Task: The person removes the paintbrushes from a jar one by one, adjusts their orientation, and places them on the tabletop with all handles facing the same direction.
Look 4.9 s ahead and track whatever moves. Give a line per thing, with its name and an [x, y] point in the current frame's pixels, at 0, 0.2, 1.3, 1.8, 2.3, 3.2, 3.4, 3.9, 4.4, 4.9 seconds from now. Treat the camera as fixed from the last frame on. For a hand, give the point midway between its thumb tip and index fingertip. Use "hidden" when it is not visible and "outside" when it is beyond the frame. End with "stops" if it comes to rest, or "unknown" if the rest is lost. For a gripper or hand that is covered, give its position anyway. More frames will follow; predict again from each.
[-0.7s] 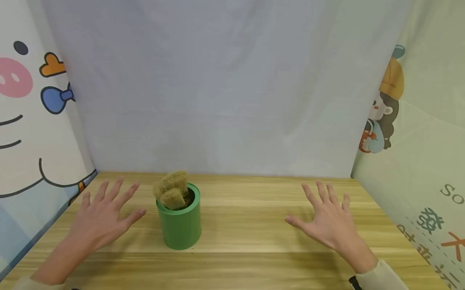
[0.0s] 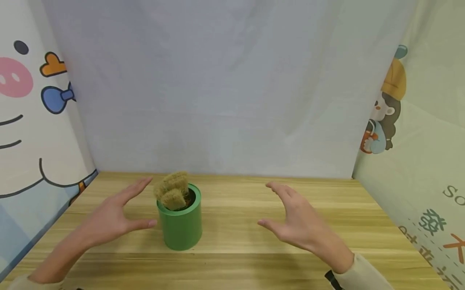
orange-handled paintbrush: [173, 200] [173, 200] [173, 200] [173, 200] [177, 198] [178, 196] [182, 196] [188, 175] [209, 158] [225, 186]
left hand: [157, 194] [160, 191] [170, 194] [171, 196] [171, 196] [171, 197] [170, 197] [169, 196] stops
right hand: [257, 198] [246, 202] [183, 196] [179, 195] [179, 191] [178, 189] [179, 181] [189, 155] [211, 136] [225, 161]

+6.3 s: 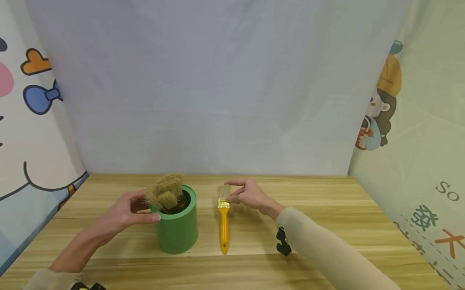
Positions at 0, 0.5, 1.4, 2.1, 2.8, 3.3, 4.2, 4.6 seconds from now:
right hand: [223, 189] [220, 196] [222, 197] [227, 192] [188, 191] [179, 188] [175, 187] [176, 184]

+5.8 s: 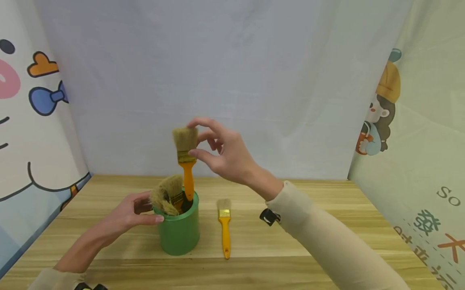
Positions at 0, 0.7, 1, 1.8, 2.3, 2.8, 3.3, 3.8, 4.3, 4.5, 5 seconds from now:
orange-handled paintbrush: [187, 164] [224, 168] [233, 181] [244, 212] [244, 221] [244, 227] stops
right hand: [190, 141] [227, 144] [234, 157] [242, 184] [242, 194] [241, 199] stops

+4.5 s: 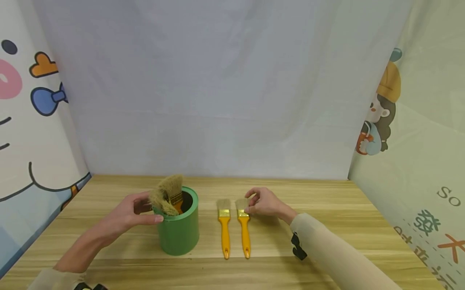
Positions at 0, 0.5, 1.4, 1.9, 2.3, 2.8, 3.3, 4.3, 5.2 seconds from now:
orange-handled paintbrush: [174, 194] [174, 194] [174, 194] [174, 194] [174, 194] [173, 195] [175, 196] [178, 195] [188, 165]
right hand: [242, 202] [242, 202] [217, 186] [185, 183] [178, 185] [174, 188] [174, 184] [177, 178] [190, 142]

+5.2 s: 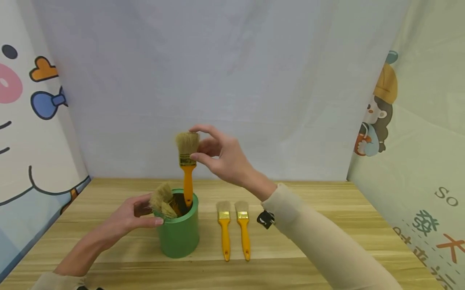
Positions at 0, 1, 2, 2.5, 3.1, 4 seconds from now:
orange-handled paintbrush: [187, 168] [227, 174] [265, 211] [268, 220] [267, 223] [264, 226]
right hand: [190, 145] [228, 151] [261, 183] [264, 191] [263, 196] [258, 200]

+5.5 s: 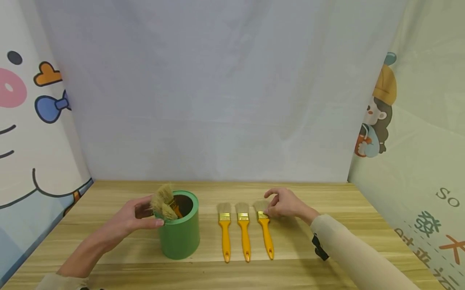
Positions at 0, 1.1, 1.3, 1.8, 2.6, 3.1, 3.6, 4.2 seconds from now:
orange-handled paintbrush: hidden hidden hidden [172, 211] [174, 204] [180, 202] [180, 202] [186, 198]
right hand: [260, 202] [217, 200] [205, 203] [174, 212] [172, 198] [177, 192] [176, 191] [183, 179]

